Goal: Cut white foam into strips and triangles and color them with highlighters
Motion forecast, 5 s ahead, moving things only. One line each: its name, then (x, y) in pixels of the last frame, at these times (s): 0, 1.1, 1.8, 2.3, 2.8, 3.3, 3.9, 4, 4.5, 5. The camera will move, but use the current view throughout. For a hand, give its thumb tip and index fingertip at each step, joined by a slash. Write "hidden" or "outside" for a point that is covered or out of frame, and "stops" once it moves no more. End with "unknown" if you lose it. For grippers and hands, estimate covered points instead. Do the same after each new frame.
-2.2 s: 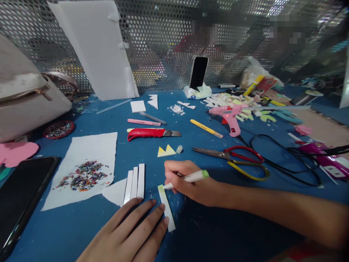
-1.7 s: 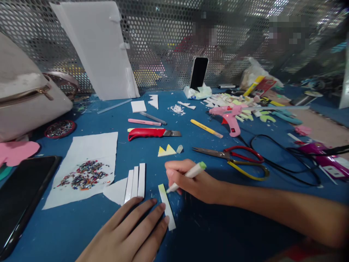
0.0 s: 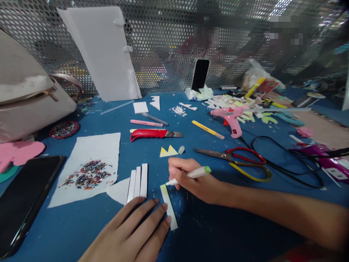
white highlighter with green end: (188, 176) (190, 182) (193, 192) (194, 192) (197, 199) (196, 204) stops
right hand: (169, 168)/(180, 182) (166, 179)/(180, 193) (169, 191)/(185, 202) (171, 195)/(187, 203) (174, 210)/(191, 208) (175, 216)/(191, 211) (174, 212)/(192, 206) (174, 211)/(192, 206) (175, 216)/(190, 212) (175, 216)/(190, 213)

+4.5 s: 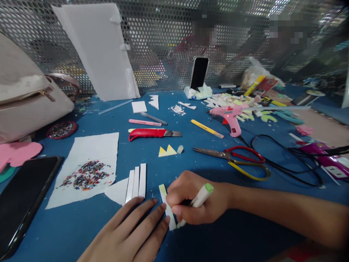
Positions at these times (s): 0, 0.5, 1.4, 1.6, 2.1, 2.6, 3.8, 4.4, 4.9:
white highlighter with green end: (195, 205) (194, 204) (194, 200) (193, 196) (192, 188) (191, 183) (189, 181) (190, 182) (192, 176)
right hand: (173, 216)/(189, 212) (173, 217)/(189, 213) (171, 207)/(190, 205) (171, 199)/(188, 200) (169, 185)/(186, 193) (170, 177)/(183, 189) (168, 179)/(165, 182) (168, 180)/(165, 184) (171, 171)/(168, 177)

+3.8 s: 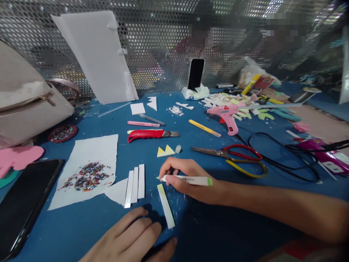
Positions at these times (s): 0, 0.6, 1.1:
right hand: (165, 178)/(163, 181) (165, 179)/(163, 183) (169, 170)/(166, 176)

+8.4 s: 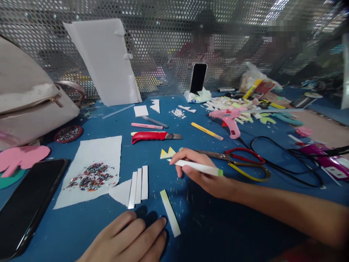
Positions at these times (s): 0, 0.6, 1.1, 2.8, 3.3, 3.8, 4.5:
white highlighter with green end: (196, 167) (205, 141) (188, 140) (186, 138) (186, 138) (186, 138) hidden
translucent highlighter cap: (181, 149) (181, 149) (181, 153) (199, 148) hidden hidden hidden
yellow highlighter: (207, 131) (207, 131) (207, 131) (205, 125) (187, 146) (191, 145) (186, 148)
left hand: (156, 252)/(167, 236) (159, 261)/(170, 239) outside/(171, 245) unknown
right hand: (182, 167)/(173, 165) (194, 133)/(199, 144) (178, 137)/(192, 144) (206, 129)/(204, 130) (184, 148)/(189, 152) (182, 152)/(186, 151) (179, 150)/(184, 156)

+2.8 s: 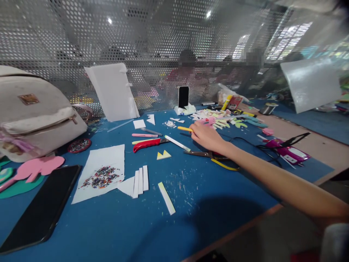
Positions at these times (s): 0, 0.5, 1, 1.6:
yellow highlighter: (189, 130) (175, 143) (176, 141) (174, 144)
right hand: (191, 134)/(190, 135) (174, 146)/(179, 150) (172, 148)/(175, 149) (170, 147)/(174, 153)

